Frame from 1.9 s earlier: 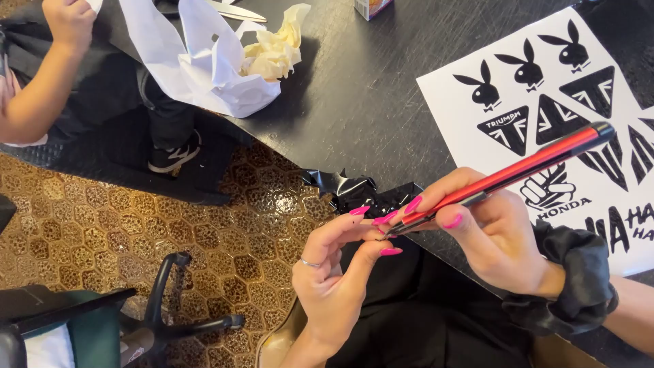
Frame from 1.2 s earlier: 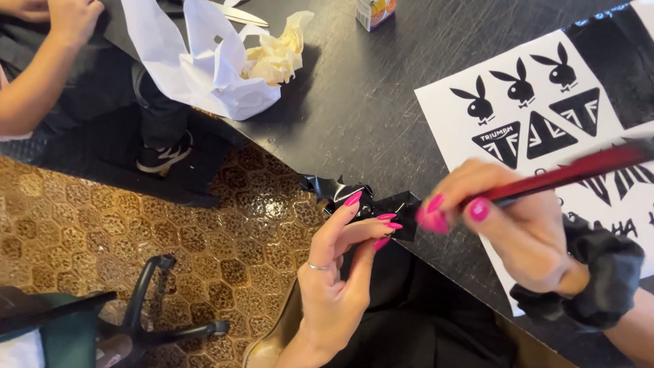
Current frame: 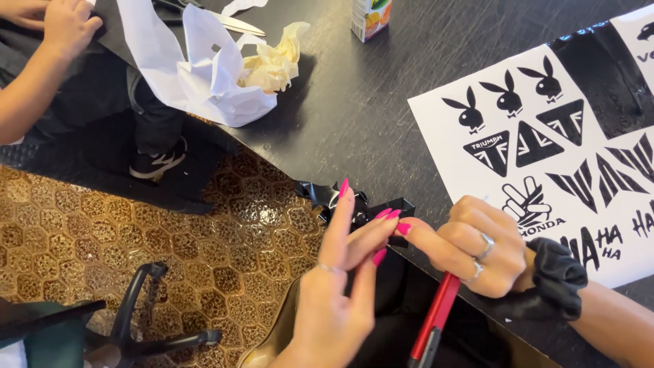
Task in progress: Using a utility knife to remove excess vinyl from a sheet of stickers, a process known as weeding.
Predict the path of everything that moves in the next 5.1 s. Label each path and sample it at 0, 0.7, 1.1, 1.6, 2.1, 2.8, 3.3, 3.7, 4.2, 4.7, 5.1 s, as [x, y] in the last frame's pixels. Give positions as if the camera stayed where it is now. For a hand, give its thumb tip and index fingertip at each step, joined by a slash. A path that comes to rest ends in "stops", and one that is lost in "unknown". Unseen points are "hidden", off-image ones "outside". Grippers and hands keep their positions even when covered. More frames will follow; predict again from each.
red and black utility knife: [437, 315] [465, 303] [456, 308] [440, 308] [455, 310] [512, 199] [365, 187] outside outside outside outside
left hand: [371, 258]/[349, 192] [371, 248]/[348, 199] [368, 248]/[343, 193] [364, 250]/[349, 194] [361, 237]/[351, 186] [331, 244]/[340, 203] [306, 255]/[298, 220] [471, 290]/[463, 255] [525, 217]/[497, 169] [515, 203]/[505, 160] [505, 160]/[498, 122]
right hand: [428, 238]/[408, 222] [406, 228]/[402, 228] [415, 231]/[401, 228] [418, 234]/[399, 224] [402, 244]/[395, 238] [413, 219]/[424, 214] [384, 216]/[393, 189] outside outside/[619, 97] outside outside/[645, 82]

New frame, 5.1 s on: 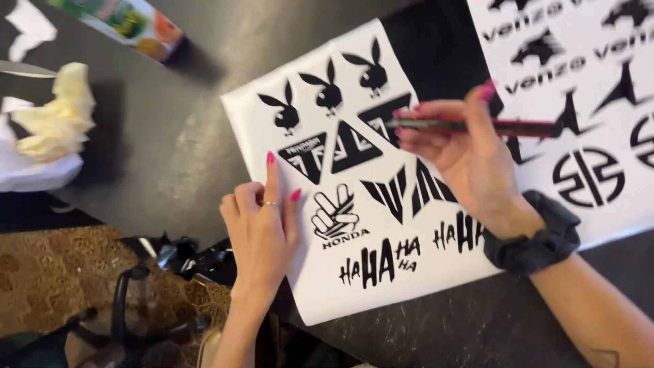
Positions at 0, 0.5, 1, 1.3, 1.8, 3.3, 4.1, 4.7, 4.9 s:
red and black utility knife: [475, 126] [431, 101] [443, 96] [439, 106] [438, 119] [433, 112] [434, 138] [440, 117] [438, 116]
left hand: [295, 192]/[270, 158] [290, 194]/[272, 164] [303, 203]/[307, 179] [337, 194]/[358, 168] [317, 194]/[354, 164] [341, 190]/[359, 166] [338, 189]/[358, 164] [330, 191]/[359, 165] [346, 182]/[353, 162]
right hand: [476, 95]/[419, 110] [366, 121]/[361, 107] [377, 115]/[386, 104] [375, 131]/[386, 116] [388, 144]/[401, 132] [382, 137]/[394, 134] [381, 152]/[396, 141] [389, 138]/[404, 129] [386, 136]/[397, 131]

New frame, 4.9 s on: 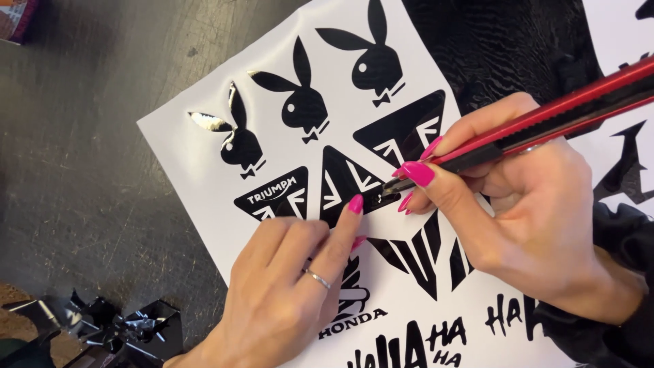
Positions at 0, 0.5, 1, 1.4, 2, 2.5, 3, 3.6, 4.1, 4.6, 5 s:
red and black utility knife: [531, 131] [542, 126] [571, 116] [619, 101] [519, 142] [506, 142] [522, 140] [509, 144] [512, 145] [510, 144] [498, 147]
left hand: [342, 239]/[354, 207] [345, 228]/[356, 200] [367, 217]/[366, 194] [377, 203]/[373, 200] [292, 242]/[316, 232] [326, 254]/[355, 224] [338, 249]/[367, 217] [319, 252]/[358, 219] stops
right hand: [416, 164]/[437, 154] [420, 164]/[435, 165] [446, 149]/[464, 141] [459, 149]/[476, 146] [409, 175]/[422, 186] [407, 170]/[417, 180] [409, 175]/[413, 191] [404, 175]/[407, 194] [407, 176]/[414, 185] [406, 170]/[403, 194] [405, 172]/[431, 170]

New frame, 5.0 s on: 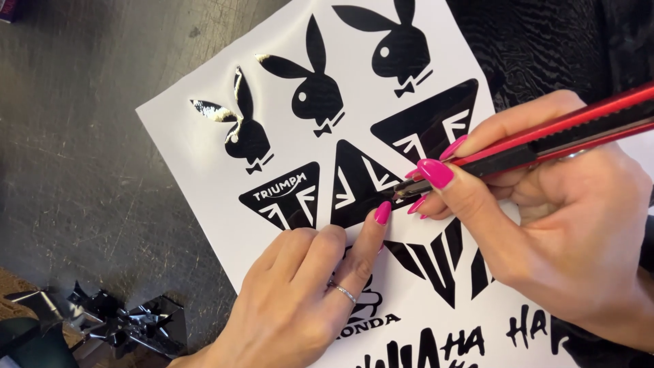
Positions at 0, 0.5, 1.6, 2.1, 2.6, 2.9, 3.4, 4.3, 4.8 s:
red and black utility knife: [547, 138] [555, 137] [570, 133] [588, 114] [599, 108] [600, 108] [592, 105] [590, 97] [579, 94]
left hand: [330, 245]/[379, 210] [326, 249]/[380, 211] [332, 250]/[382, 212] [385, 262]/[410, 221] [352, 248]/[399, 209] [355, 255]/[391, 221] [350, 252]/[389, 221] [368, 191]/[417, 185] [368, 182]/[395, 184]
right hand: [432, 164]/[462, 162] [439, 164]/[458, 171] [433, 168]/[430, 188] [436, 162]/[445, 178] [443, 165]/[464, 154] [449, 170]/[468, 157] [454, 167]/[465, 156] [462, 163]/[473, 152] [467, 165]/[470, 155]

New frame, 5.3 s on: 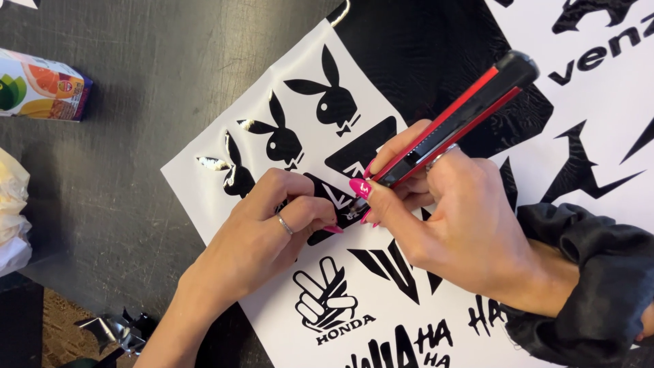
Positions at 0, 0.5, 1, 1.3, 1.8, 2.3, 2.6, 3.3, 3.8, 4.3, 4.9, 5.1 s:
red and black utility knife: [446, 130] [451, 128] [420, 158] [401, 175] [391, 196] [394, 200] [400, 197] [418, 194] [411, 201] [411, 206] [415, 197] [417, 196]
left hand: [303, 217]/[330, 205] [294, 216]/[303, 229] [270, 245]/[278, 244] [270, 247]/[278, 246] [266, 252]/[261, 257] [256, 251]/[252, 257] [258, 257]/[256, 265] [233, 300]/[232, 306] [278, 274]/[276, 246] [294, 281]/[291, 252] [296, 275]/[288, 246] [298, 276]/[290, 245]
right hand: [366, 185]/[376, 175] [365, 185]/[374, 174] [364, 182]/[382, 174] [352, 188]/[367, 176] [341, 218]/[350, 201] [342, 224]/[357, 204] [337, 229]/[354, 202] [334, 232]/[353, 206] [329, 235]/[344, 209] [332, 236]/[346, 210] [336, 229]/[350, 204] [337, 227]/[351, 202]

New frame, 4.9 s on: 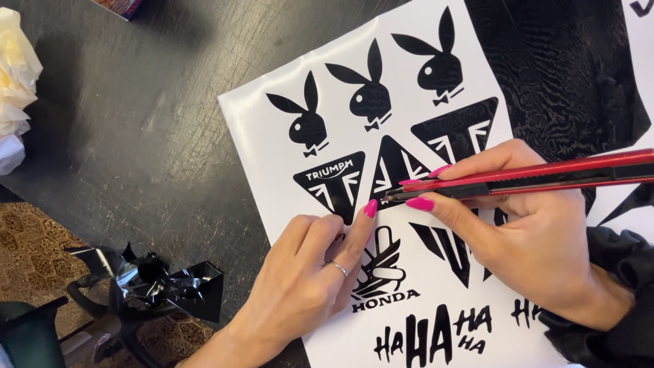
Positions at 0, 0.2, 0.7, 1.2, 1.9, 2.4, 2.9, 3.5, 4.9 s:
red and black utility knife: [536, 178] [537, 177] [466, 307] [422, 260] [424, 258] [432, 268] [496, 272] [637, 86] [572, 106]
left hand: [356, 241]/[369, 206] [358, 242]/[369, 206] [353, 242]/[367, 207] [344, 236]/[358, 208] [338, 238]/[360, 207] [364, 237]/[377, 189] [345, 230]/[390, 173] [353, 207]/[351, 221] [423, 245]/[425, 186]
right hand: [425, 199]/[448, 175] [425, 197]/[448, 174] [486, 345]/[424, 261] [421, 272]/[407, 247] [423, 269]/[408, 250] [418, 273]/[414, 253] [454, 256]/[440, 234] [519, 132]/[525, 106] [484, 165]/[508, 126]

